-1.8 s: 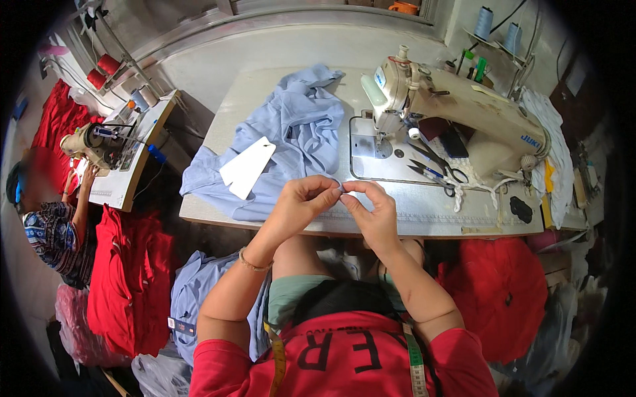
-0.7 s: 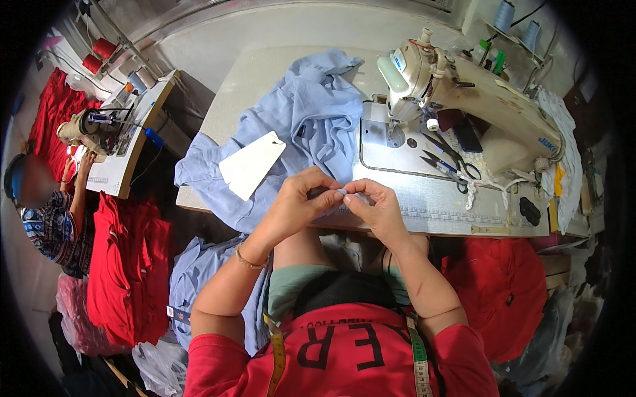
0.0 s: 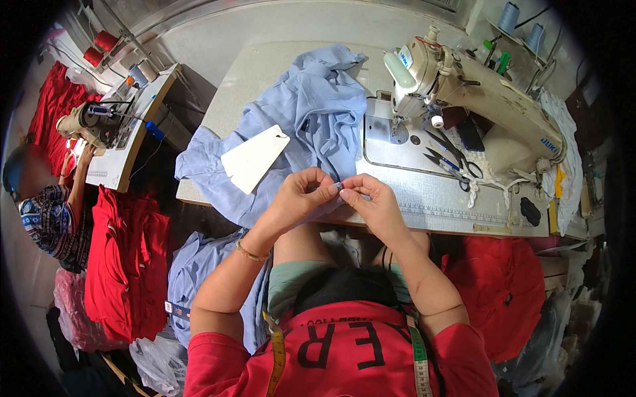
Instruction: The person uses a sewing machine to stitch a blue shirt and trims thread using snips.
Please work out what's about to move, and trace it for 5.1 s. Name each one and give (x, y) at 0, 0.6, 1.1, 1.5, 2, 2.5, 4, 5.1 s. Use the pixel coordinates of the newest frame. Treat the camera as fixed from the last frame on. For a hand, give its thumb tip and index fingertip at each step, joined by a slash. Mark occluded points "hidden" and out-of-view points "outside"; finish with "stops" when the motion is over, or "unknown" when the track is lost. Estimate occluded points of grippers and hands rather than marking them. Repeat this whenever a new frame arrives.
light blue shirt: (291, 129) (288, 135) (287, 134) (286, 132) (313, 111) (323, 129) (325, 132) (324, 124)
left hand: (335, 187)/(331, 192) (335, 198)/(329, 197) (331, 198)/(330, 193) (322, 188)/(319, 190) (311, 110)/(312, 105) (383, 165)/(384, 158) (386, 152)/(384, 149) (383, 133)/(379, 135)
right hand: (343, 194)/(341, 189) (341, 202)/(341, 201) (339, 199)/(338, 199) (343, 185)/(332, 190) (299, 171)/(294, 160) (399, 187)/(393, 177) (405, 170)/(397, 161) (410, 163)/(393, 147)

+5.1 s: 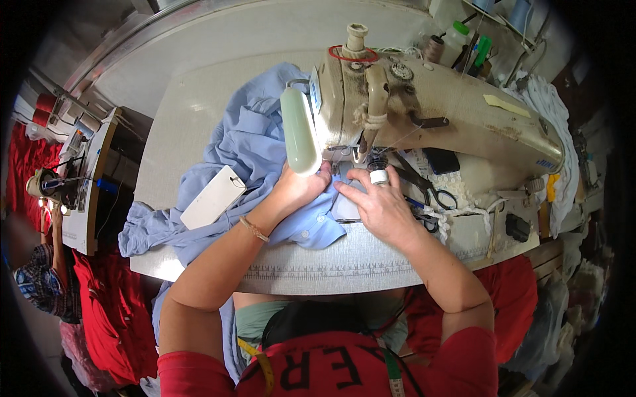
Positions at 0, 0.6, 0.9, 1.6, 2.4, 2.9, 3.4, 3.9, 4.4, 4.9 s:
left hand: (327, 167)/(323, 169) (324, 163)/(329, 156) (324, 163)/(326, 158) (315, 203)/(331, 184) (317, 198)/(332, 181) (316, 198)/(330, 181) (316, 202)/(331, 185) (315, 204)/(331, 188) (323, 205)/(331, 186) (325, 214)/(336, 191)
right hand: (362, 200)/(338, 185) (362, 197)/(337, 181) (362, 198)/(337, 180) (420, 201)/(409, 186) (502, 206)/(508, 188) (562, 141)/(561, 137) (489, 212)/(491, 190) (492, 210)/(500, 187) (558, 153)/(568, 142) (557, 162)/(555, 154)

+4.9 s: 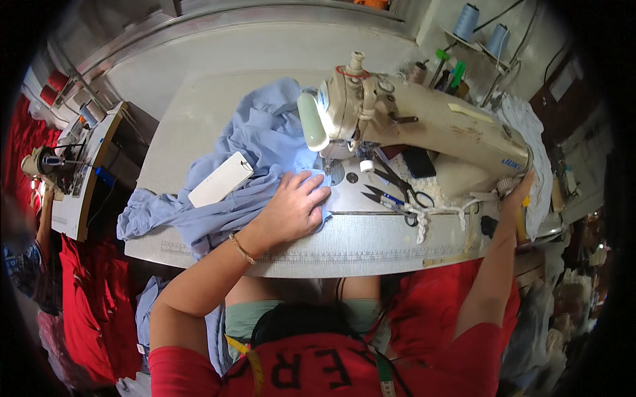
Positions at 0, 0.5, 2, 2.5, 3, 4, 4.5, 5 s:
light blue shirt: (256, 164) (238, 188) (247, 187) (246, 194) (245, 195) (245, 195) (246, 195) (235, 197)
blue-handled thread snips: (388, 198) (388, 198) (326, 200) (358, 195) (338, 224) (335, 220) (363, 200) (329, 218)
left hand: (316, 208)/(325, 189) (289, 254)/(302, 232) (313, 214)/(308, 204) (317, 241)/(310, 224) (312, 237)/(312, 231) (312, 240)/(313, 233) (309, 226)/(309, 222) (292, 222)/(297, 216)
right hand: (527, 167)/(525, 161) (472, 176)/(474, 164) (329, 210)/(336, 206) (363, 199)/(359, 186) (330, 224)/(340, 217) (330, 221)/(344, 220) (359, 202)/(362, 193) (319, 221)/(318, 209)

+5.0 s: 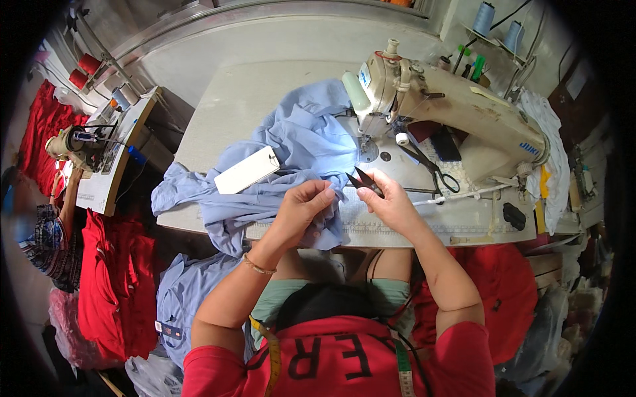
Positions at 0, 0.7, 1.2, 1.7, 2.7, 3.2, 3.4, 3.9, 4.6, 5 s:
light blue shirt: (278, 167) (290, 165) (289, 164) (287, 163) (274, 164) (277, 181) (280, 182) (274, 166) stops
blue-handled thread snips: (369, 185) (366, 210) (370, 220) (372, 225) (420, 181) stops
left hand: (331, 193)/(336, 189) (345, 190)/(349, 187) (345, 190)/(348, 186) (346, 190)/(348, 187) (241, 158)/(249, 157) (317, 245)/(306, 228) (314, 245)/(303, 229) (236, 200)/(221, 166) (315, 139)/(323, 122) (336, 200)/(336, 189)
right hand: (357, 193)/(356, 183) (358, 201)/(354, 208) (351, 194)/(347, 204) (354, 190)/(352, 205) (314, 204)/(306, 179) (343, 225)/(336, 221) (353, 215)/(347, 211) (328, 212)/(332, 204) (338, 191)/(340, 193) (350, 204)/(350, 193)

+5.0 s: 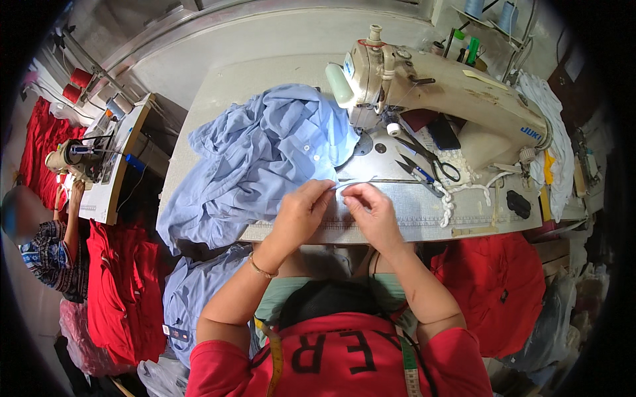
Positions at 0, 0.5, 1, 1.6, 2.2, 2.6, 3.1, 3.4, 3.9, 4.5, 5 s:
light blue shirt: (263, 161) (260, 164) (261, 162) (260, 164) (261, 165) (260, 166) (263, 164) (266, 157) (261, 142) stops
left hand: (331, 197)/(331, 185) (333, 199)/(333, 191) (326, 201)/(328, 194) (328, 210)/(330, 196) (321, 215)/(328, 202) (327, 214)/(328, 203) (325, 221)/(333, 207) (340, 198)/(345, 184) (334, 157)/(334, 150) (342, 173)/(346, 168) (343, 181)/(349, 172)
right hand: (346, 200)/(346, 189) (349, 189)/(346, 181) (344, 203)/(342, 198) (340, 222)/(332, 204) (343, 208)/(331, 192) (342, 208)/(338, 200) (350, 211)/(344, 204) (358, 196)/(354, 190) (367, 156)/(372, 143) (367, 162)/(370, 163) (377, 159)/(370, 154)

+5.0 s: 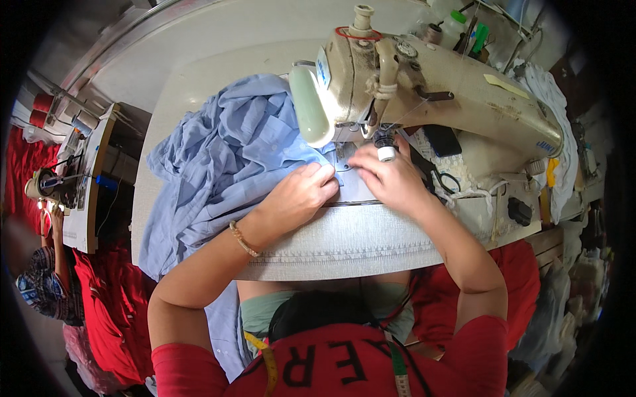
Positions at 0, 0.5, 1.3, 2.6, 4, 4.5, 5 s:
light blue shirt: (227, 159) (228, 159) (223, 151) (220, 148) (224, 147) stops
left hand: (324, 199)/(332, 188) (321, 204)/(332, 189) (326, 173)/(329, 143) (336, 168)/(331, 166) (328, 190)/(334, 179) (324, 200)/(332, 188) (327, 181)/(334, 171)
right hand: (364, 170)/(356, 164) (361, 198)/(350, 189) (365, 182)/(347, 175) (351, 174)/(346, 166) (351, 180)/(354, 175) (365, 191)/(352, 178) (362, 191)/(348, 179)

